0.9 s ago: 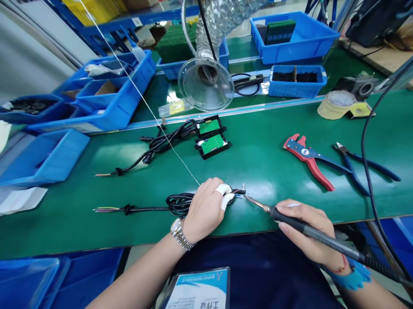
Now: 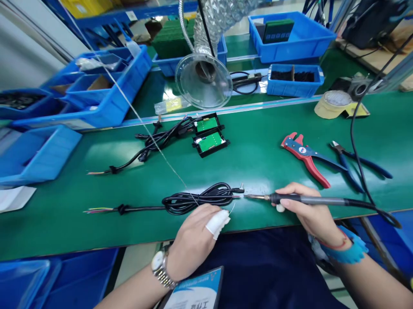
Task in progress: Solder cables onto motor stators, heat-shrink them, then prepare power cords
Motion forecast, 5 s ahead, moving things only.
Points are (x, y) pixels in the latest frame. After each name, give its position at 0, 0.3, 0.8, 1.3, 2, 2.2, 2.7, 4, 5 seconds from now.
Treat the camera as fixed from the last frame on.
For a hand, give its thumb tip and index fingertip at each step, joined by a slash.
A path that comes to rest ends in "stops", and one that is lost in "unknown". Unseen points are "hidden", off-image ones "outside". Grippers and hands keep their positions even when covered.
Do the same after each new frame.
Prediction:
soldering iron: (296, 199) (289, 188) (284, 182) (283, 181) (286, 182) (290, 183) (306, 212) (294, 238) (287, 237)
coiled black power cord: (190, 201) (190, 202) (189, 201) (189, 201) (185, 202) (183, 202) (182, 203) (180, 209) (173, 206)
thin silver solder wire: (143, 125) (142, 116) (145, 114) (145, 114) (139, 129) (159, 105) (151, 107) (166, 120) (122, 79)
left hand: (223, 221)/(230, 215) (231, 212)/(235, 210) (231, 212)/(237, 208) (231, 213)/(237, 210) (219, 206)/(231, 198) (224, 202)/(229, 194) (227, 206)/(233, 202) (227, 211)/(234, 208) (220, 190)/(230, 188)
right hand: (280, 202)/(278, 196) (276, 192)/(272, 189) (271, 186)/(268, 186) (272, 187)/(268, 185) (274, 187)/(271, 186) (280, 188)/(277, 186) (291, 216)/(287, 206) (286, 234)/(276, 222) (280, 229)/(268, 220)

